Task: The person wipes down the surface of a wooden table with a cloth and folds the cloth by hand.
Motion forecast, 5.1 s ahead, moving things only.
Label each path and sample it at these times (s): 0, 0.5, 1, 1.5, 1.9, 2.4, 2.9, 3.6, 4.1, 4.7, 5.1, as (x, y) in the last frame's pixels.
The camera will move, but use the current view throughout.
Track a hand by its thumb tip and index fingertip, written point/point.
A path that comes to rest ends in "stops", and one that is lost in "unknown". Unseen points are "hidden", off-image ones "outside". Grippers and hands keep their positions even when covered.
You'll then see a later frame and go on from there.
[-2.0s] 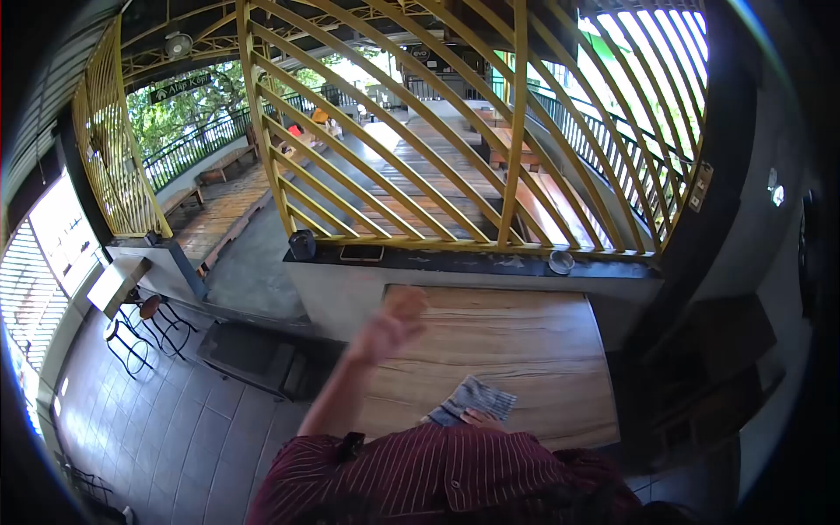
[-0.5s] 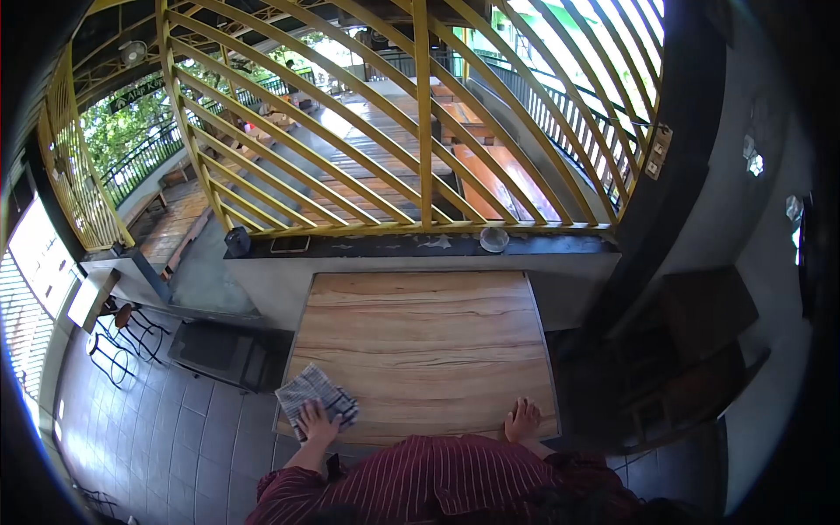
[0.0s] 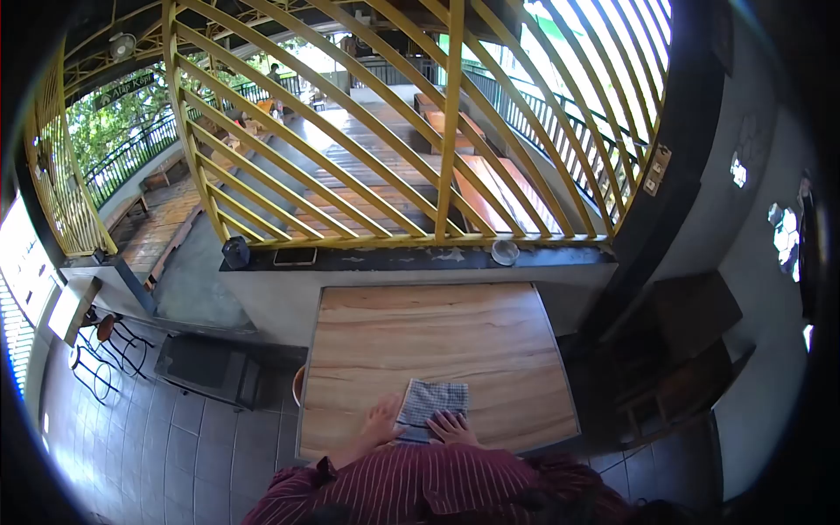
grey checkered cloth: (434, 408) (520, 408) (372, 398) (539, 424) (555, 417) (539, 349) (495, 301) (504, 335) (432, 376) (327, 404) (330, 385)
left hand: (409, 430)/(398, 400) (338, 428)/(337, 404) (334, 421)/(334, 404) (346, 433)/(331, 399) (403, 413)/(375, 389) (413, 413)/(380, 389) (412, 417)/(380, 393) (393, 437)/(374, 414) (390, 441)/(368, 426) (349, 420)/(337, 394) (346, 402)/(338, 377)
right hand: (439, 436)/(438, 415) (512, 405)/(523, 400) (373, 413)/(369, 398) (528, 428)/(550, 417) (552, 423)/(572, 409) (537, 355)/(548, 338) (487, 301)/(496, 290) (500, 339)/(503, 326) (433, 381)/(439, 364) (374, 361)/(376, 346) (379, 360)/(378, 348)

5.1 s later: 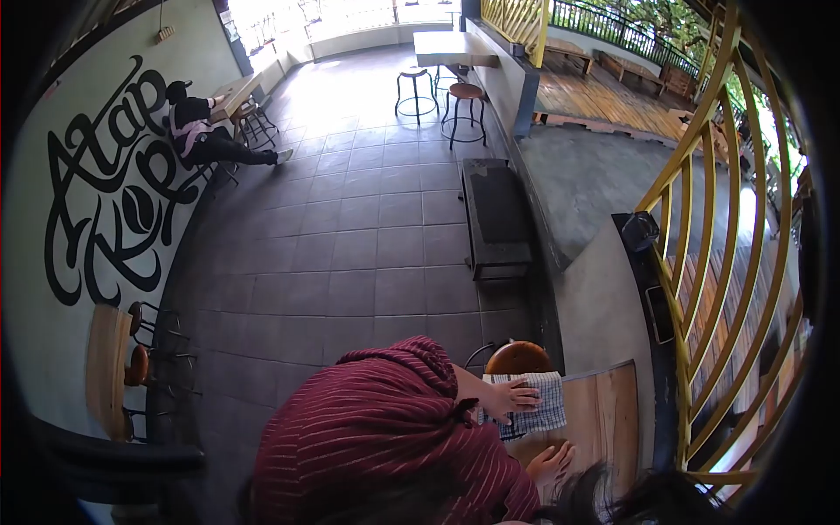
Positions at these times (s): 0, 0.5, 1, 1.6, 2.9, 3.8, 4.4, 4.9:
grey checkered cloth: (525, 404) (483, 421) (507, 494) outside (459, 396) outside outside (453, 480)
left hand: (506, 425)/(535, 412) (469, 443)/(496, 430) (442, 473)/(461, 461) (439, 474)/(463, 459) (408, 396)/(419, 387) (450, 480)/(459, 451) (442, 492)/(452, 462) (429, 506)/(454, 504)
right hand: (556, 450)/(569, 445) (544, 441)/(564, 435) (512, 509)/(526, 501) outside/(510, 519) (443, 403)/(460, 380) outside outside (501, 524)/(516, 509)

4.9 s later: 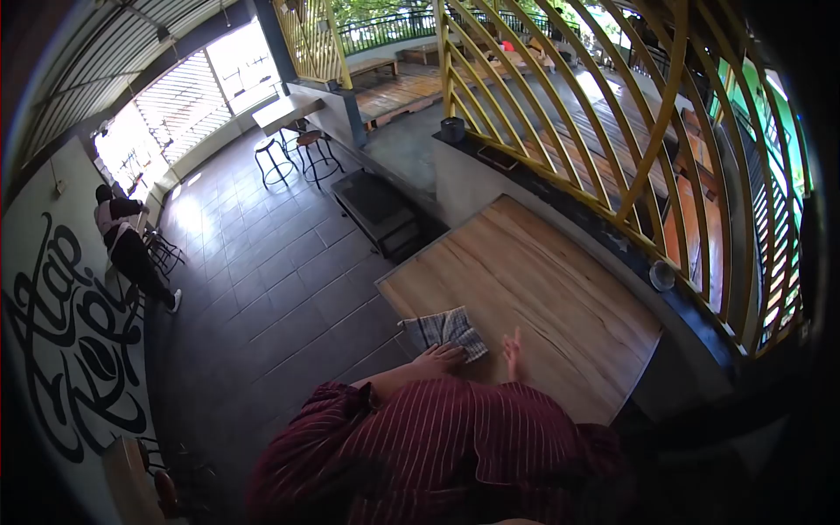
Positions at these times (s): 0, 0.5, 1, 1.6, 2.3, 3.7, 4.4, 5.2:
grey checkered cloth: (444, 336) (428, 328) (426, 306) (478, 250) (487, 261) (433, 315) (449, 328) (475, 239)
left hand: (450, 376)/(465, 358) (434, 342)/(437, 325) (438, 323)/(439, 296) (486, 260)/(495, 241) (496, 269)/(503, 250) (442, 321)/(429, 299) (458, 339)/(455, 310) (479, 246)/(479, 225)
right hand: (513, 340)/(516, 331) (532, 351)/(542, 339) (509, 342)/(520, 322) (538, 332)/(545, 321) (537, 335)/(543, 323) (572, 423)/(582, 408) (569, 429)/(578, 412) (549, 358)/(576, 359)

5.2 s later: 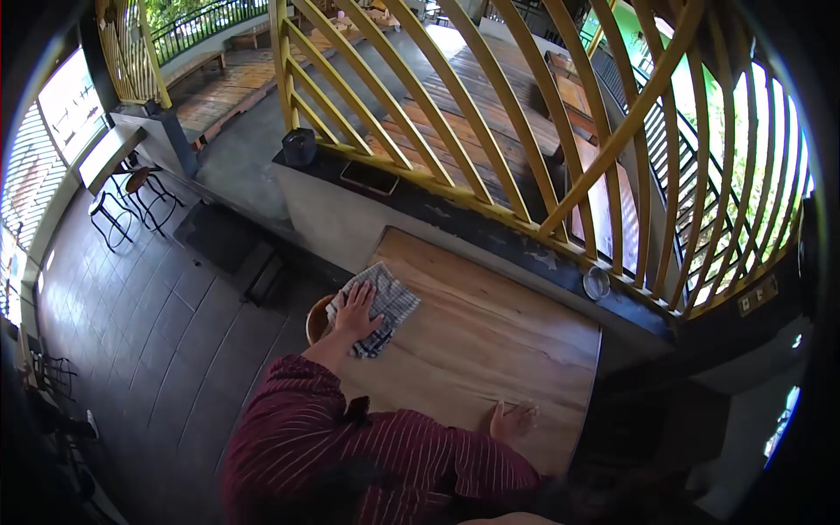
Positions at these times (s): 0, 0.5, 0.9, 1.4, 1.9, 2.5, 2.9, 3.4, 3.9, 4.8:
grey checkered cloth: (373, 308) (398, 256) (388, 320) (476, 424) (515, 426) (575, 349) (484, 320) (525, 357) (413, 402) (392, 292)
left hand: (380, 317)/(371, 286) (412, 257)/(399, 232) (401, 332)/(393, 300) (436, 426)/(448, 413) (432, 441)/(395, 403) (431, 450)/(398, 405) (428, 450)/(398, 404) (430, 448)/(400, 404) (413, 427)/(396, 400) (398, 289)/(389, 263)
right hand: (501, 409)/(530, 402) (503, 408)/(532, 403) (501, 404)/(528, 399) (472, 438)/(472, 419) (511, 434)/(524, 410) (573, 345)/(582, 336) (484, 317)/(492, 304) (522, 357)/(525, 347) (427, 409)/(430, 397) (480, 404)/(491, 388)

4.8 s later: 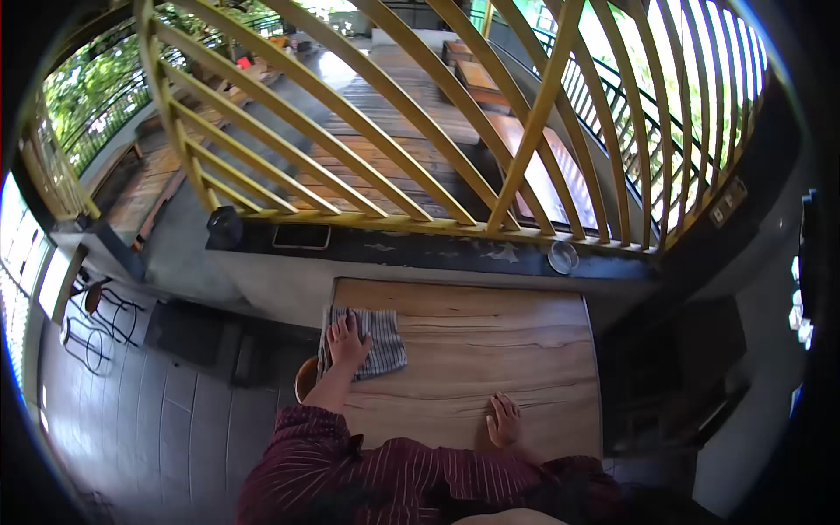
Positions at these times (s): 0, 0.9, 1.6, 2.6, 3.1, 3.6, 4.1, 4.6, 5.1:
grey checkered cloth: (364, 343) (345, 420) (450, 464) (359, 482) (325, 442) (342, 331) (347, 305) (323, 456) (456, 453)
left hand: (369, 338)/(350, 315) (341, 415)/(316, 397) (457, 465)/(434, 450) (359, 477)/(323, 483) (319, 439)/(306, 444) (331, 316)/(325, 334) (342, 292)/(332, 294) (311, 444)/(314, 448) (474, 459)/(462, 442)
right hand: (490, 418)/(495, 399) (490, 417)/(494, 400) (545, 446)/(542, 432) (545, 439)/(544, 427) (505, 428)/(511, 412) (498, 418)/(505, 407) (496, 421)/(503, 406) (495, 420)/(503, 405) (504, 448)/(503, 431)

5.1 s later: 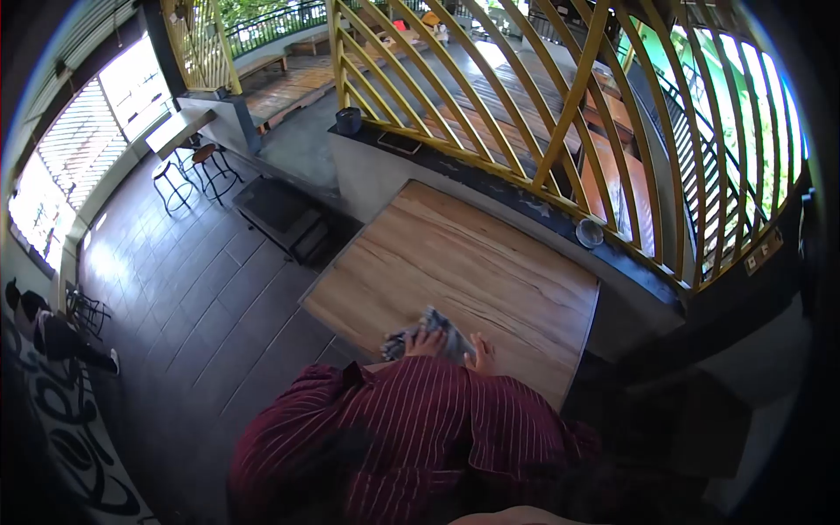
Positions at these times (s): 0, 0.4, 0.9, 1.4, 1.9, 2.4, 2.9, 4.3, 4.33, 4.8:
grey checkered cloth: (428, 339) (451, 357) (478, 355) (557, 355) (580, 327) (585, 280) (494, 344) (409, 200) (410, 199) (397, 213)
left hand: (439, 356)/(437, 329) (417, 376)/(406, 345) (412, 381)/(403, 348) (412, 370)/(402, 343) (430, 333)/(408, 291) (429, 338)/(407, 293) (428, 334)/(404, 289) (408, 198)/(395, 201) (410, 195)/(398, 198) (404, 216)/(409, 222)
right hand: (467, 355)/(474, 336) (490, 381)/(487, 371) (458, 386)/(452, 363) (546, 359)/(564, 344) (579, 325)/(593, 327) (587, 276)/(592, 284) (479, 365)/(476, 344) (442, 300)/(449, 287) stops

